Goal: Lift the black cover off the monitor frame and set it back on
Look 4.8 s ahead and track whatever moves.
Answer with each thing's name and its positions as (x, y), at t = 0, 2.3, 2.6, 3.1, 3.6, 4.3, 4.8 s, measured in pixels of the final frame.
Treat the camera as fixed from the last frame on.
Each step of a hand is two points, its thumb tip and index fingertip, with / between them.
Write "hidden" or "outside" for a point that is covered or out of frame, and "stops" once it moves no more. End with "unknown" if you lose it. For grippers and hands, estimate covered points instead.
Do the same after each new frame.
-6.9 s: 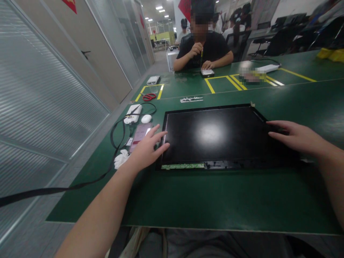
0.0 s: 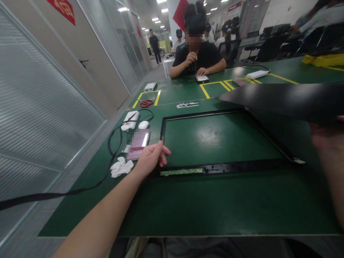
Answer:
black flat cover panel: (293, 101) (260, 110) (243, 117) (219, 129) (211, 133) stops
left hand: (164, 141)/(170, 154) (162, 141)/(164, 135) (157, 137)/(162, 135) (155, 141)/(160, 128) (157, 142)/(160, 129) (161, 144)/(164, 132) (162, 145)/(164, 133)
right hand: (343, 112)/outside (316, 119)/(323, 117) (301, 120)/(296, 116) (277, 130)/(266, 125) (277, 129)/(271, 124) stops

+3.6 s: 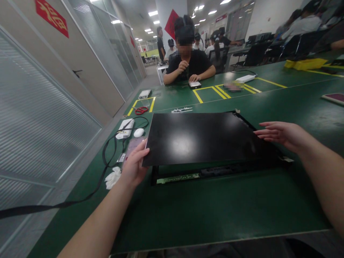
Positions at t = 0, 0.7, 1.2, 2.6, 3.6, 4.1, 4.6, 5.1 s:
left hand: (151, 150)/(155, 136) (156, 152)/(158, 139) (157, 152)/(159, 140) (162, 154)/(163, 141) (162, 155)/(163, 143) stops

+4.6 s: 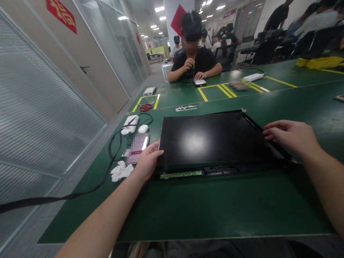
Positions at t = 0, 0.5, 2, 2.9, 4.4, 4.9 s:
left hand: (166, 152)/(166, 141) (166, 153)/(166, 141) (165, 151)/(163, 140) (166, 155)/(166, 141) (169, 160)/(170, 150) (164, 153)/(168, 148)
right hand: (270, 131)/(265, 130) (268, 134)/(262, 134) (264, 138)/(259, 135) (265, 138)/(260, 135) (270, 140)/(260, 133) (270, 140)/(260, 133)

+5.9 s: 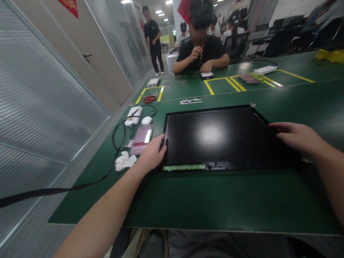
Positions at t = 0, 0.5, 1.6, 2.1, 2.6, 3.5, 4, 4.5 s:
black flat cover panel: (221, 135) (219, 133) (220, 132) (220, 130) (220, 131) (222, 130) (222, 128) (224, 121)
left hand: (165, 146)/(166, 135) (163, 143)/(166, 133) (164, 140)/(160, 130) (167, 138)/(165, 130) (166, 136)/(169, 130) (170, 141)/(171, 128) (170, 141)/(171, 127) (169, 142)/(169, 125)
right hand: (279, 135)/(269, 127) (272, 135)/(265, 129) (272, 134)/(265, 129) (273, 134)/(266, 129) (272, 134)/(266, 130) (269, 129)/(270, 124) (270, 127)/(271, 126) (278, 124)/(279, 122)

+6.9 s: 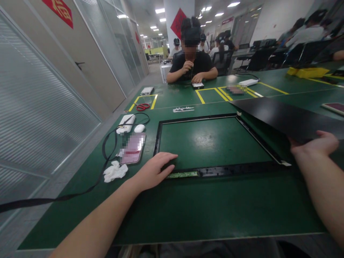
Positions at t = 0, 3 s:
left hand: (172, 166)/(178, 157) (125, 149)/(126, 136)

